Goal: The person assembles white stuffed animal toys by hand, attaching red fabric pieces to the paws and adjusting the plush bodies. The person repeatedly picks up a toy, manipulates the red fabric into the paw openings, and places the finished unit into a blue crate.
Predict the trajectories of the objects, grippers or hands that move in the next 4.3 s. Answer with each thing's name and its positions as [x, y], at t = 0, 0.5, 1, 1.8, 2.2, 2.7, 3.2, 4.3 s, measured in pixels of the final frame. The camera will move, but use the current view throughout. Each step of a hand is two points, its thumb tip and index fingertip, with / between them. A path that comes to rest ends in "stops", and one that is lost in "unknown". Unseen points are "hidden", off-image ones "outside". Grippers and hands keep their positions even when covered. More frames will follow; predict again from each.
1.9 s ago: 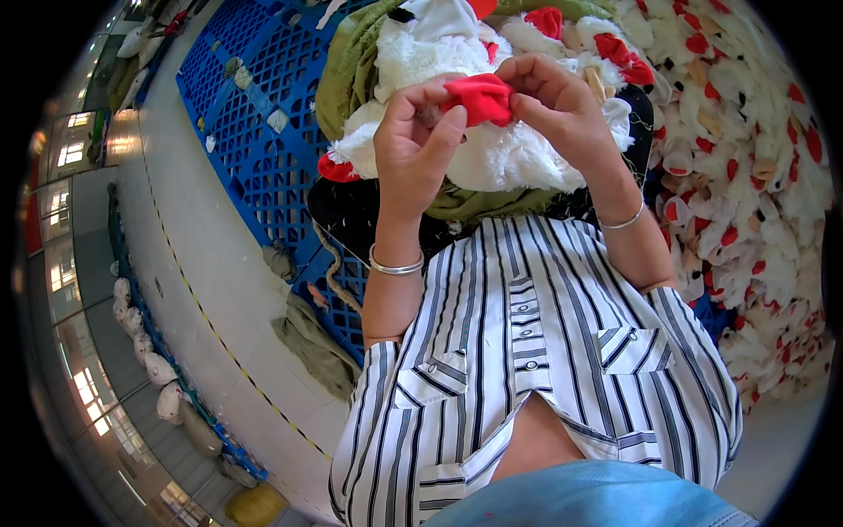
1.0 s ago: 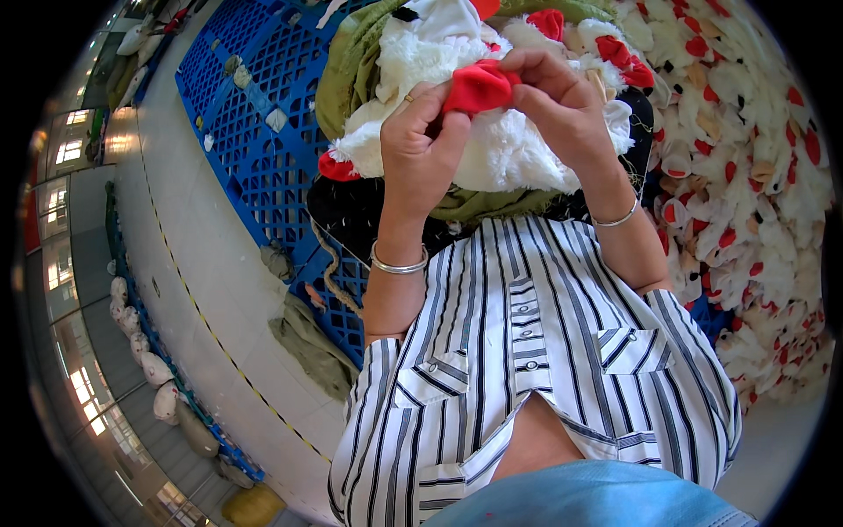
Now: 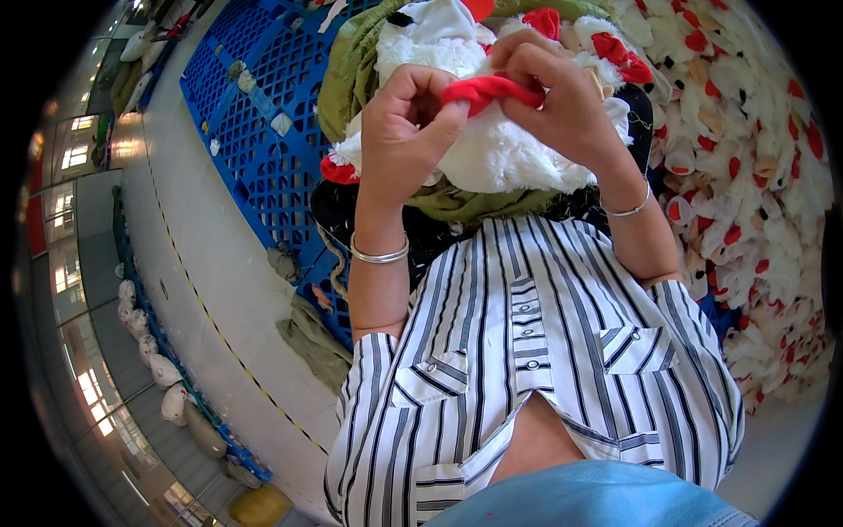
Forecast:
white plush lamb skin with red paws: [477, 121] [471, 108] [438, 98] [445, 79] [466, 104] [458, 90] [459, 89] [441, 80]
left hand: [460, 102]/[448, 96] [380, 152]/[369, 127] [406, 139]/[392, 97] [453, 143]/[427, 86] [447, 124]/[434, 123] [440, 122]/[442, 115] [454, 114]/[453, 99] [252, 32]/[255, 17]
right hand: [504, 98]/[513, 81] [601, 33]/[590, 30] [449, 140]/[449, 116] [466, 134]/[459, 119] [497, 94]/[525, 93] [481, 115]/[481, 116] [486, 116]/[471, 121] outside

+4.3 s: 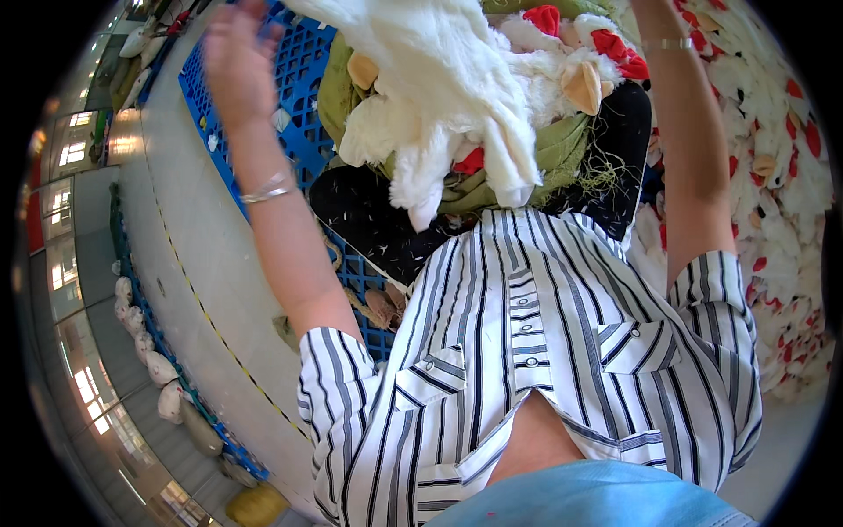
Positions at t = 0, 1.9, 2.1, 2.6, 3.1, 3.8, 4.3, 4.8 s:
white plush lamb skin with red paws: [551, 86] [551, 86] [551, 86] [465, 100] [477, 72] [475, 64] [459, 77] [422, 59]
left hand: [252, 20]/[256, 5] [467, 249]/[473, 242] [479, 235]/[480, 231] [496, 211]/[500, 212] [428, 167]/[436, 156] [500, 200]/[511, 179] [484, 142]/[468, 115] [284, 121]/[274, 102]

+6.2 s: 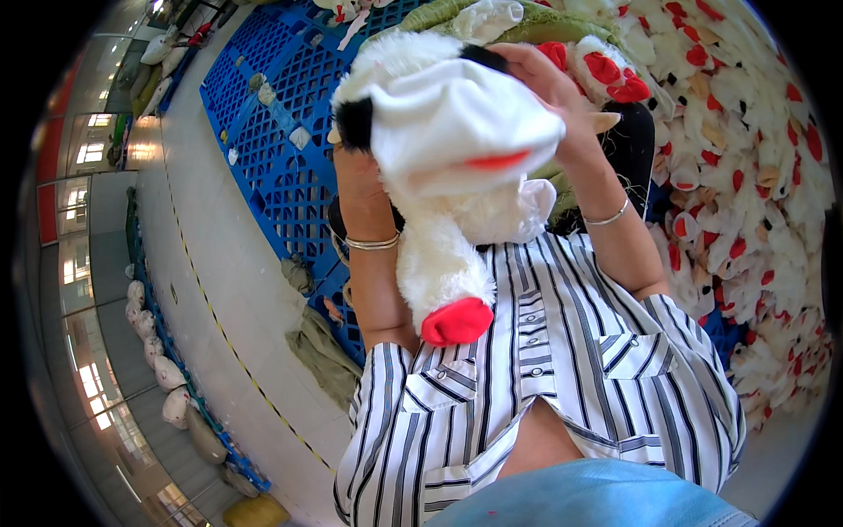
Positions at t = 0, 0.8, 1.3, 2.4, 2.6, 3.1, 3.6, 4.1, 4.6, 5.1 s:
white plush lamb skin with red paws: [450, 165] [457, 156] [447, 128] [458, 140] [458, 141] [489, 140] [473, 138] [480, 140] [470, 141] [469, 135]
left hand: [379, 115]/[379, 85] [327, 95]/[370, 76] [264, 135]/[260, 119] [417, 114]/[426, 109] [409, 109]/[421, 102] [400, 91]/[401, 99] [442, 103]/[436, 94] [459, 107]/[448, 90] [477, 128]/[474, 114] [484, 135]/[482, 120]
right hand: [498, 94]/[488, 53] [498, 53]/[495, 50] outside [504, 148]/[501, 133] [496, 157]/[492, 134] [605, 128]/[572, 129] [552, 117]/[544, 104] [551, 129]/[549, 106] [550, 145]/[549, 135] [514, 139]/[511, 122]

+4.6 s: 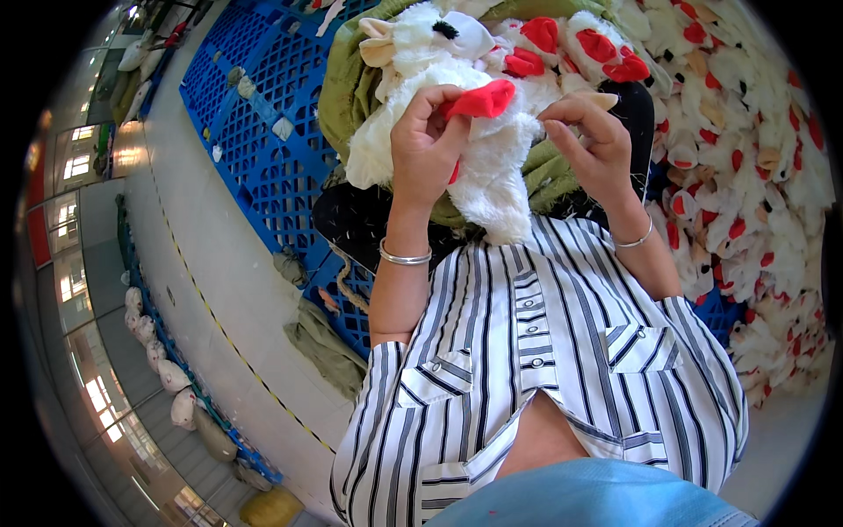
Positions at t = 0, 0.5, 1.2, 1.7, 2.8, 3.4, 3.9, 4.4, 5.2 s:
white plush lamb skin with red paws: [461, 125] [459, 119] [463, 122] [450, 104] [436, 103] [440, 96] [449, 94] [447, 95] [462, 109]
left hand: [468, 110]/[463, 96] [475, 117]/[472, 102] [464, 114]/[456, 100] [491, 142]/[486, 126] [505, 113]/[494, 106] [499, 115]/[493, 107] [479, 108]/[478, 100] [468, 130]/[468, 114] [433, 138]/[416, 114]
right hand: [546, 126]/[544, 117] [507, 121]/[503, 104] [529, 93]/[539, 84] [523, 64]/[539, 63] [494, 107]/[497, 99] [505, 106]/[499, 103] [507, 117]/[494, 114] [515, 121]/[492, 118] [516, 134]/[502, 118]

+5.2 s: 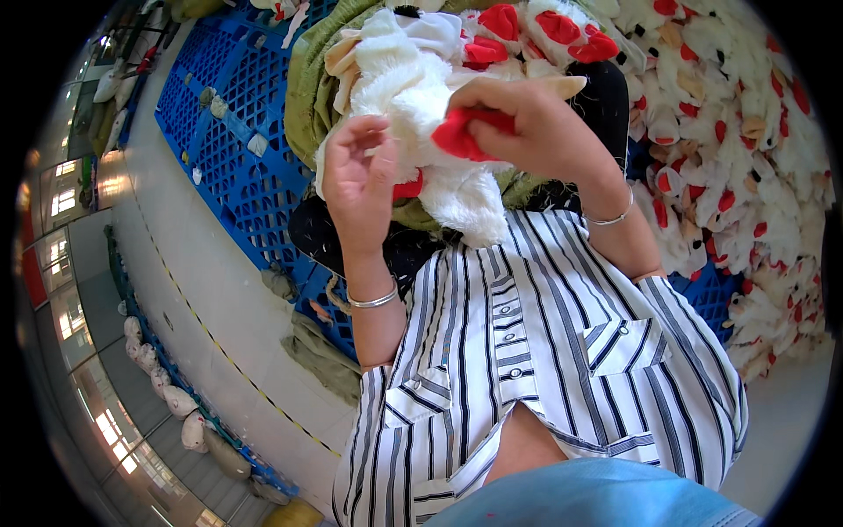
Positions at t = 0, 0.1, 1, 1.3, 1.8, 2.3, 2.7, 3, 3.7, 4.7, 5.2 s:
white plush lamb skin with red paws: [419, 112] [419, 116] [403, 138] [409, 139] [407, 130] [410, 113] [410, 104] [407, 105] [397, 105] [406, 102] [407, 102]
left hand: [393, 146]/[373, 123] [370, 155]/[351, 141] [328, 148]/[351, 139] [326, 147]/[351, 147] [339, 139]/[360, 153] [415, 142]/[389, 111] [395, 146]/[387, 127] [397, 164]/[403, 146] [422, 148]/[401, 132] [400, 149]/[400, 139] [405, 150]/[402, 141]
right hand: [479, 131]/[463, 115] [499, 114]/[484, 95] [439, 143]/[445, 127] [415, 135]/[397, 119] [412, 141]/[395, 121] [428, 121]/[426, 111] [425, 131]/[409, 122] [424, 137]/[418, 129] [418, 152]/[437, 155] [424, 147]/[431, 149] [431, 147]/[423, 138]

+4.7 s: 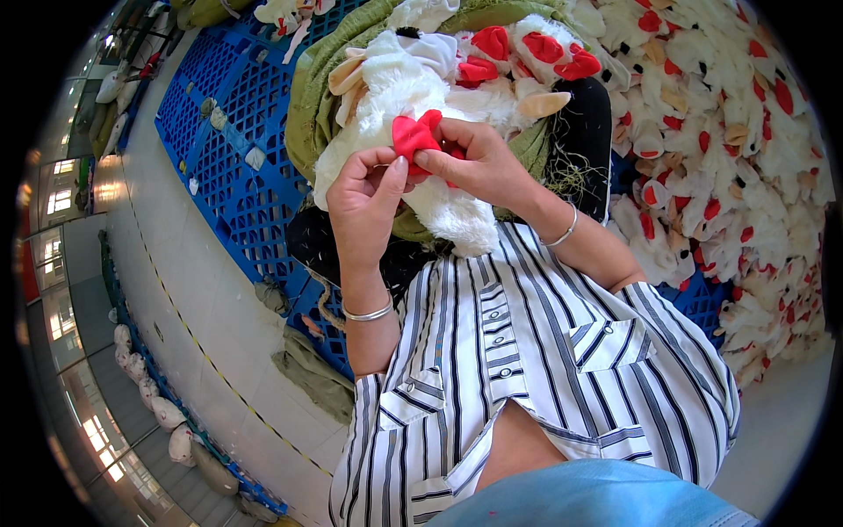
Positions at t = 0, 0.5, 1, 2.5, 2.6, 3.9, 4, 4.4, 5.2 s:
white plush lamb skin with red paws: [406, 116] [406, 117] [407, 118] [402, 120] [402, 122] [391, 120] [390, 120] [384, 122] [395, 137]
left hand: [399, 159]/[399, 150] [403, 160]/[401, 152] [406, 165]/[404, 152] [403, 143]/[397, 141] [406, 145]/[395, 136] [208, 76]/[206, 74] [291, 111]/[289, 104] [426, 204]/[419, 194] [369, 203]/[379, 213]
right hand: [421, 158]/[427, 160] [427, 159]/[419, 150] [439, 143]/[429, 139] [424, 142]/[416, 141] [423, 139]/[415, 138] unknown

